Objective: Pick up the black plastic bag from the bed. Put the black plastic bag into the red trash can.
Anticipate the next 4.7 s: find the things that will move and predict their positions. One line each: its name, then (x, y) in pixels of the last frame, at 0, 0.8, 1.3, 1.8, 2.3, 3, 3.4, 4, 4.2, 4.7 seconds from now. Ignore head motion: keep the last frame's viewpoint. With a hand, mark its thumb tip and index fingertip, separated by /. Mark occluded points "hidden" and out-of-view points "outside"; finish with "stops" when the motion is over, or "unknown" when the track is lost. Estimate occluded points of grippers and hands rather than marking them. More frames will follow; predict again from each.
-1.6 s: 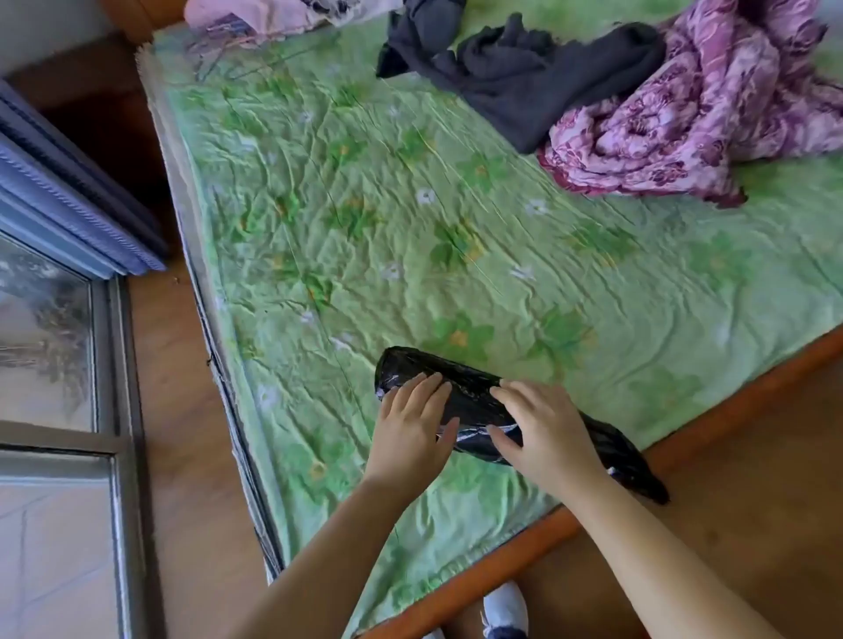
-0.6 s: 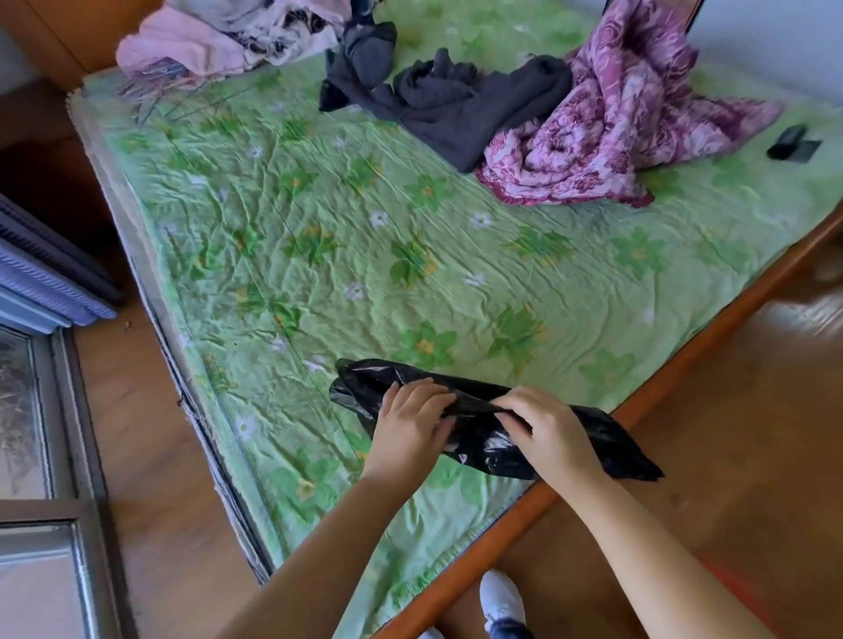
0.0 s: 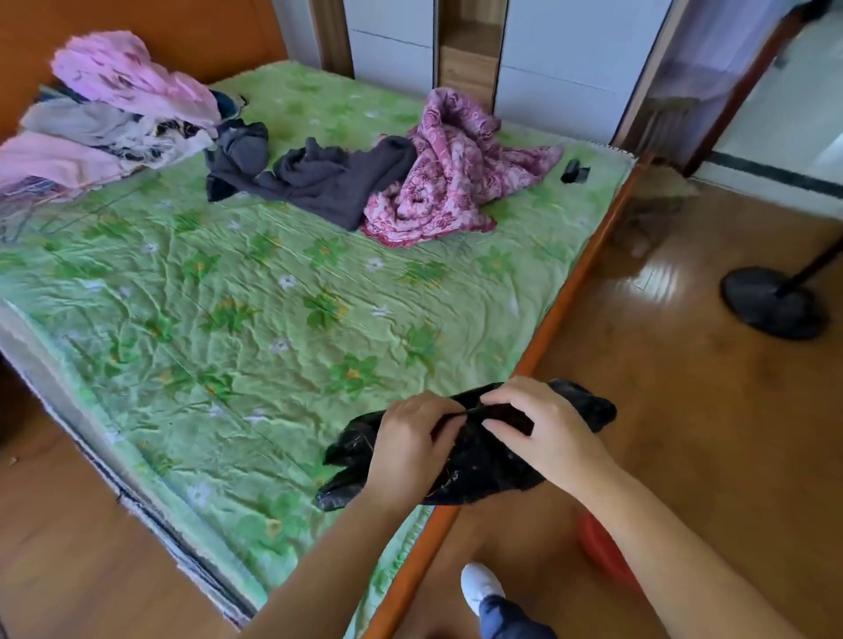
black plastic bag: (470, 451) (752, 557) (796, 540) (673, 517) (647, 500) (633, 522) (634, 541) (625, 540) stops
left hand: (460, 414)/(461, 410) (711, 503)/(738, 507) (789, 524)/(798, 523) (676, 501)/(682, 506) (656, 471)/(656, 475) (654, 491)/(655, 496) (662, 515)/(671, 507) (653, 505)/(646, 507) (659, 514)/(656, 517) (639, 502)/(648, 503)
right hand: (485, 421)/(480, 399) (790, 498)/(779, 494) (825, 528)/(821, 522) (703, 510)/(701, 507) (666, 476)/(665, 474) (653, 507)/(658, 496) (667, 509)/(667, 505) (656, 514)/(664, 497) (653, 513)/(659, 498) (654, 512)/(658, 515)

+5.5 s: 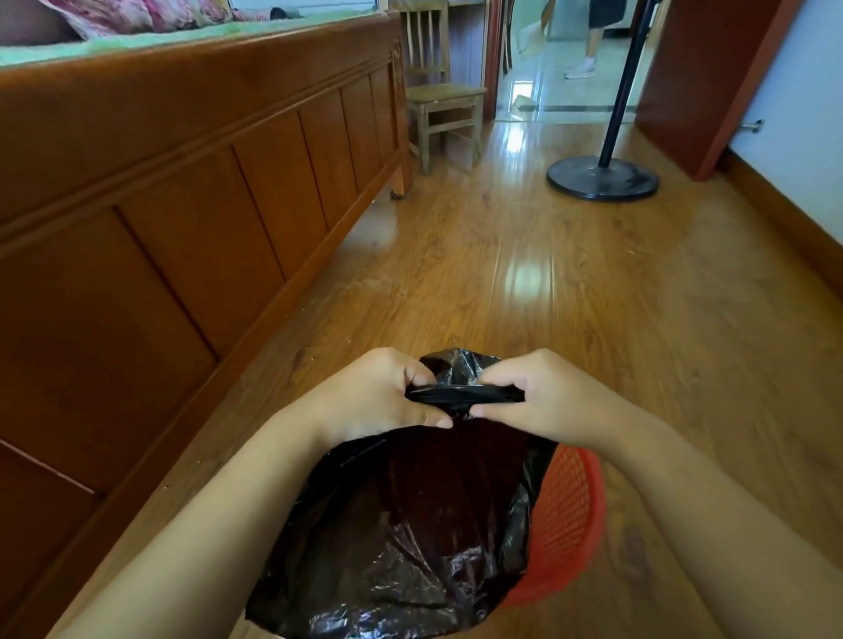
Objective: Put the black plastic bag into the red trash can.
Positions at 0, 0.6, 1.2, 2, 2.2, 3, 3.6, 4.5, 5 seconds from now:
black plastic bag: (415, 507) (419, 475) (477, 496) (489, 478) (482, 480) (469, 490) (486, 479) (497, 480) (492, 510)
left hand: (455, 419)/(435, 420) (457, 349)/(452, 380) (510, 399)/(523, 404) (529, 375)/(503, 360) (493, 360)/(484, 368) (499, 410)/(491, 394) (496, 395)/(489, 371) (458, 373)/(472, 386) (469, 452)/(470, 432)
right hand: (466, 410)/(476, 416) (502, 369)/(479, 371) (554, 437)/(546, 420) (558, 370)/(538, 343) (532, 392)/(511, 289) (511, 375)/(527, 389) (503, 395)/(518, 386) (531, 384)/(562, 384) (568, 405)/(571, 408)

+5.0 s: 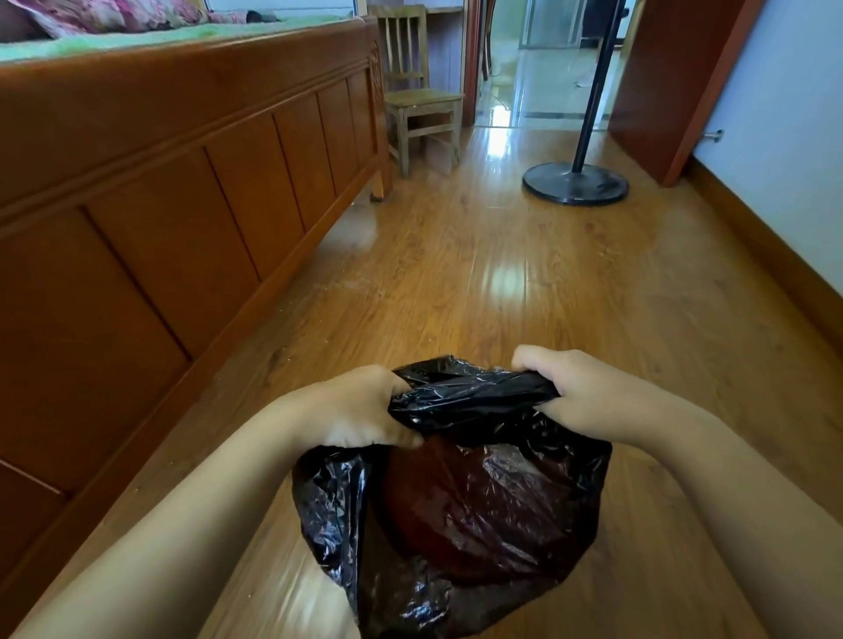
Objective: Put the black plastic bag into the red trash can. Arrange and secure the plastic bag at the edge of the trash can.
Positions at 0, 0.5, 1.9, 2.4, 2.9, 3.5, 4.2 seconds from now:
black plastic bag: (450, 494) (449, 493) (471, 494) (454, 495) (441, 499) (464, 515) (461, 476)
left hand: (429, 440)/(432, 422) (411, 406)/(423, 396) (428, 395)/(431, 387) (408, 401)/(413, 396) (418, 414)/(411, 370) (439, 433)/(407, 396) (428, 417)/(419, 392)
right hand: (523, 395)/(524, 396) (497, 397)/(497, 388) unknown

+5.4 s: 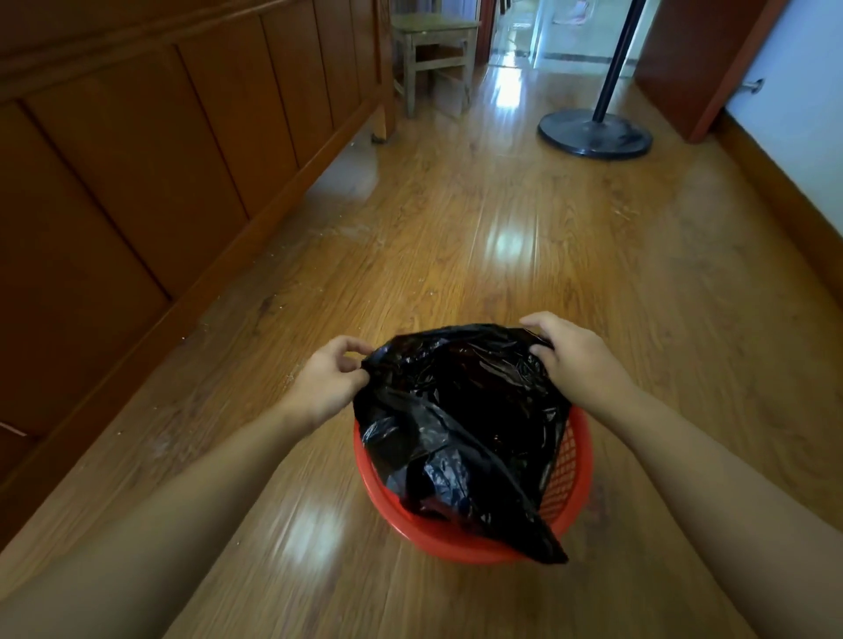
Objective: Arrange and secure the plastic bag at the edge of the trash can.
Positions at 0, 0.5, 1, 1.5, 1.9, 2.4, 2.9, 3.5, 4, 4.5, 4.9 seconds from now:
black plastic bag: (464, 428) (460, 432) (467, 440) (468, 445) (469, 471) (458, 464) (470, 452) (470, 411) (459, 404) (449, 412) (448, 395)
red mesh trash can: (474, 451) (474, 451) (474, 451) (474, 451) (474, 451) (474, 451) (476, 461) (477, 430) (455, 428) (446, 432) (446, 426)
left hand: (367, 372)/(378, 354) (431, 327)/(403, 321) (397, 339)/(387, 359) (443, 344)/(439, 331) (431, 357)/(408, 361) (396, 388)/(397, 357) (443, 364)/(447, 313) (384, 356)/(401, 323) (372, 350)/(389, 320) (373, 352)/(382, 330) (364, 342)/(370, 323)
right hand: (531, 343)/(519, 323) (497, 332)/(502, 352) (502, 322)/(520, 342) (507, 323)/(516, 332) (428, 459)/(431, 430) (427, 487)/(437, 439) (498, 436)/(483, 366) (538, 388)/(529, 333) (424, 533)/(377, 477) (465, 494)/(444, 425) (525, 474)/(518, 389)

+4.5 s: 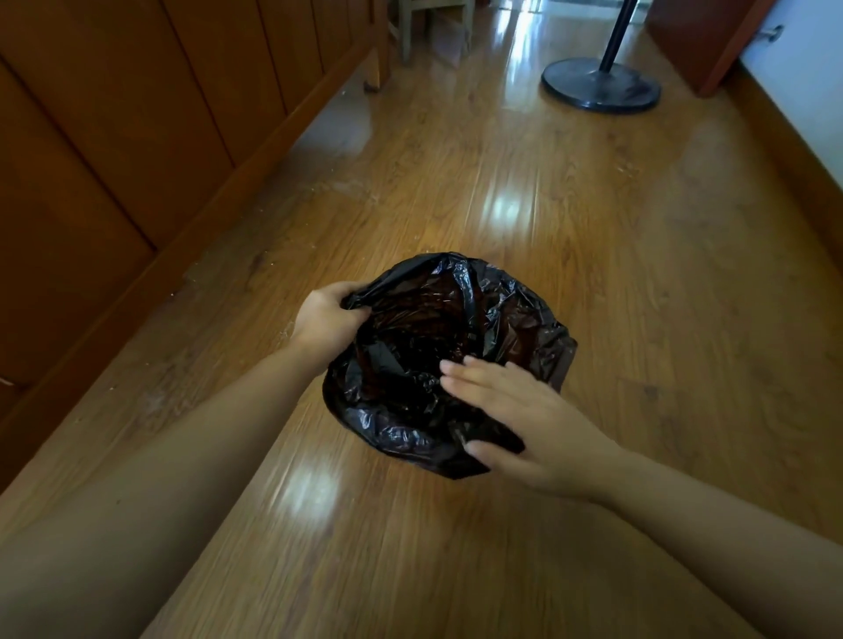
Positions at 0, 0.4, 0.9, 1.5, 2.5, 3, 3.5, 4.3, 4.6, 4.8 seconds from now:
black plastic bag: (445, 362) (444, 347) (449, 384) (473, 463) (474, 443) (464, 417) (465, 429) (462, 424) (478, 386) (499, 381)
red mesh trash can: (443, 375) (442, 371) (450, 394) (448, 450) (442, 455) (447, 440) (451, 448) (437, 435) (459, 408) (483, 400)
left hand: (367, 304)/(376, 282) (359, 294)/(364, 275) (375, 305)/(390, 287) (411, 349)/(418, 331) (407, 335)/(438, 310) (413, 310)/(435, 279) (431, 320)/(450, 285) (420, 309)/(442, 282) (394, 311)/(413, 283) (383, 332)/(385, 309)
right hand: (461, 439)/(440, 372) (520, 421)/(515, 340) (585, 353)/(552, 328) (386, 452)/(394, 393) (442, 480)/(430, 403) (427, 465)/(432, 397) (408, 477)/(420, 434) (423, 461)/(442, 409) (432, 426)/(450, 385) (404, 426)/(421, 398)

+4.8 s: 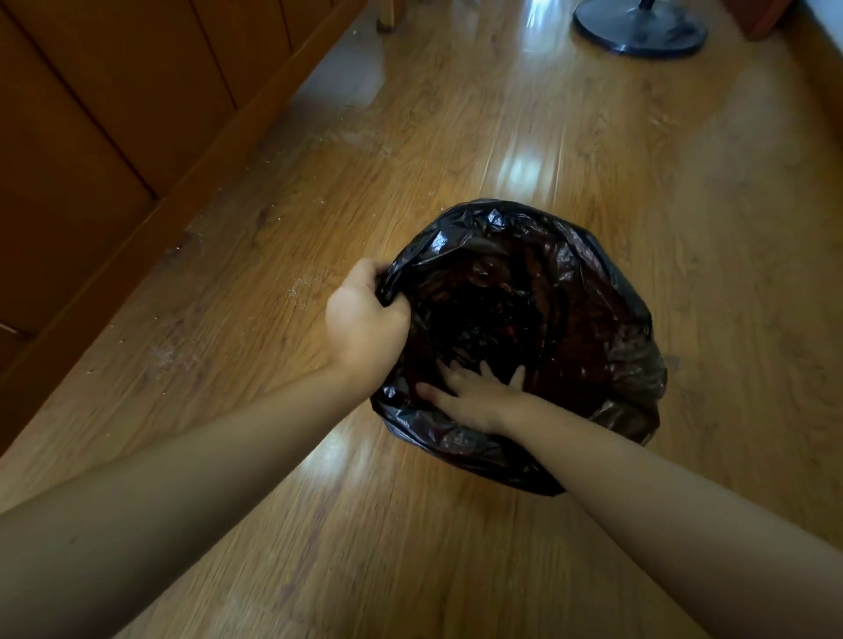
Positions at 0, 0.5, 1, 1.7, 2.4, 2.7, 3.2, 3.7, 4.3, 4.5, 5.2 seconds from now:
black plastic bag: (516, 343) (492, 330) (477, 306) (487, 276) (466, 269) (459, 269) (446, 269) (435, 265) (433, 271) (433, 274) (420, 261)
red mesh trash can: (507, 356) (488, 341) (472, 318) (465, 325) (455, 324) (449, 324) (442, 323) (434, 319) (433, 321) (433, 322) (425, 315)
left hand: (396, 286)/(398, 262) (370, 285)/(365, 258) (378, 269)/(357, 264) (450, 364)/(447, 339) (443, 358)/(447, 343) (408, 347)/(421, 341) (434, 347)/(431, 343) (439, 365)/(436, 335) (444, 356)/(439, 341) (438, 355)/(435, 345) (448, 354)/(441, 328)
right hand: (416, 387)/(433, 359) (425, 384)/(431, 349) (430, 400)/(418, 332) (464, 370)/(482, 359) (452, 355)/(461, 352) (483, 354)/(490, 343) (455, 360)/(469, 341) (445, 359)/(454, 338) (463, 368)/(476, 355) (461, 360)/(472, 334) (454, 337)/(463, 322)

